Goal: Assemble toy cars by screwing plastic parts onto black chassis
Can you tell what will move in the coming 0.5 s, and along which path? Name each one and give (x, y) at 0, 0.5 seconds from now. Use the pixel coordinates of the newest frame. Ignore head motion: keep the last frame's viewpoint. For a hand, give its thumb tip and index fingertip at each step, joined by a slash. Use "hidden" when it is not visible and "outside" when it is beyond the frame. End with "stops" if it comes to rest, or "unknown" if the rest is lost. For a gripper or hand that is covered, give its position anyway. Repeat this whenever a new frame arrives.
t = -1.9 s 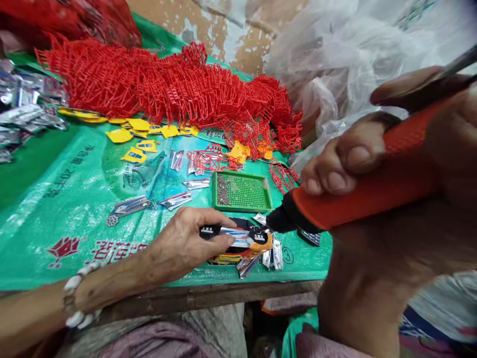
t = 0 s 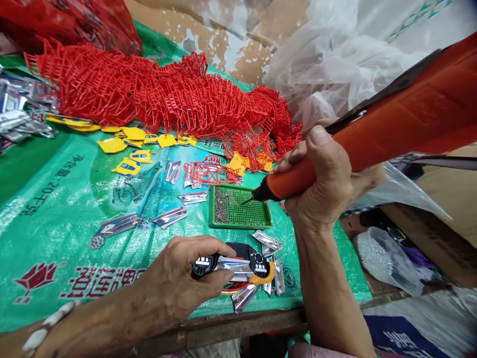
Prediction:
orange electric screwdriver: (380, 129) (369, 123)
left hand: (223, 267)/(235, 257) (228, 270)/(241, 267)
right hand: (310, 127)/(320, 132) (295, 135)/(302, 135)

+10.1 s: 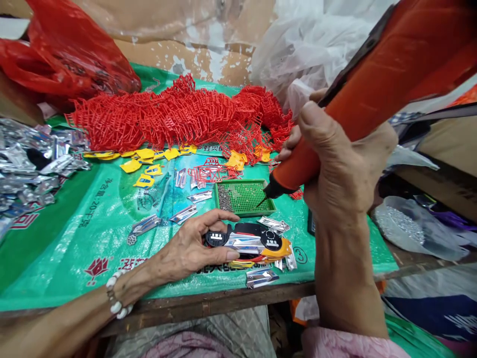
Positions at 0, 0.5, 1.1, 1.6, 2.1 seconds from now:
orange electric screwdriver: (369, 94) (361, 34) stops
yellow and black toy car: (246, 246) (237, 226) (224, 208) (213, 202) (205, 206)
left hand: (238, 254)/(237, 224) (228, 234)/(229, 216) (218, 227)/(216, 190) (217, 217)/(212, 190) (202, 190)/(204, 179)
right hand: (303, 105)/(313, 102) (282, 194)/(286, 175) (242, 213)/(243, 197) (229, 200)/(231, 170) (232, 195)/(238, 172)

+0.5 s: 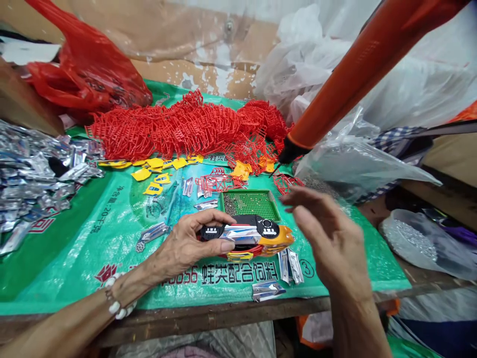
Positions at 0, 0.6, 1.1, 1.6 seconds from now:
yellow and black toy car: (244, 237) (232, 218) (221, 212) (214, 215)
left hand: (236, 244)/(236, 226) (226, 237)/(224, 200) (225, 227)/(220, 199) (212, 200)/(212, 188)
right hand: (288, 206)/(292, 188) (250, 224)/(250, 208) (238, 211)/(239, 182) (240, 206)/(245, 183)

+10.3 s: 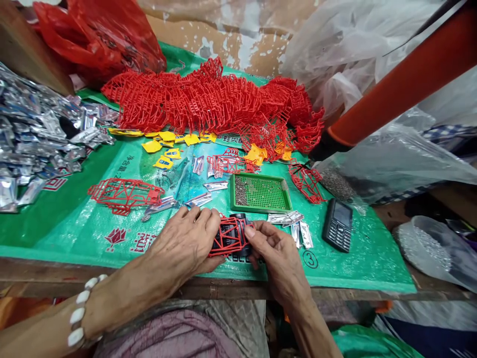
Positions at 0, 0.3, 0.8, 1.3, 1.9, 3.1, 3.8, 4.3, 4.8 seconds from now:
black car chassis: (233, 239) (230, 240) (227, 240) (223, 245) (240, 240) (234, 233) (235, 239) stops
red plastic roll cage: (226, 236) (227, 239) (225, 237) (221, 240) (238, 238) (232, 232) (232, 238) (230, 239) (229, 234)
yellow plastic car hood: hidden hidden hidden hidden hidden (258, 152) (256, 238) stops
left hand: (219, 246)/(215, 222) (217, 245)/(215, 225) (224, 250)/(225, 222) (221, 282)/(223, 200) (238, 261)/(239, 218) (236, 245)/(241, 219) (235, 252)/(236, 209) (235, 250)/(241, 211) (230, 246)/(252, 235)
right hand: (243, 226)/(243, 235) (236, 239)/(242, 233) (232, 232)/(239, 228) (229, 228)/(237, 231) (230, 233)/(241, 231) (260, 169)/(251, 159) (261, 237)/(251, 227) (249, 238)/(246, 223) (252, 258)/(253, 222)

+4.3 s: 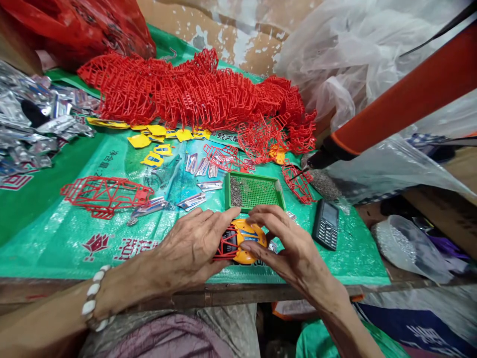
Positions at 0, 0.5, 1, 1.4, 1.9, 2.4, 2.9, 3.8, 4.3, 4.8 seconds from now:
orange electric screwdriver: (402, 97) (402, 97) (402, 97) (402, 97) (402, 97) (402, 97) (402, 97) (427, 52) (403, 73) (394, 71)
red plastic roll cage: (226, 243) (224, 236) (225, 233) (228, 243) (228, 240) (226, 230) stops
yellow plastic car hood: (248, 242) (249, 242) (251, 241) (254, 254) (254, 250) (249, 238) stops
left hand: (231, 253)/(238, 213) (225, 249)/(248, 237) (224, 248)/(257, 240) (219, 247)/(267, 259) (220, 245)/(266, 250) (228, 245)/(254, 235) (224, 242)/(251, 234) (220, 243)/(258, 233) (224, 241)/(259, 231) (219, 244)/(258, 233)
right hand: (246, 241)/(243, 225) (249, 263)/(250, 224) (269, 246)/(256, 226) (269, 266)/(261, 258) (270, 257)/(263, 259) (256, 257)/(254, 238) (360, 164)/(406, 137) (328, 103)/(331, 98) (300, 113)/(324, 84) (292, 116)/(308, 93)

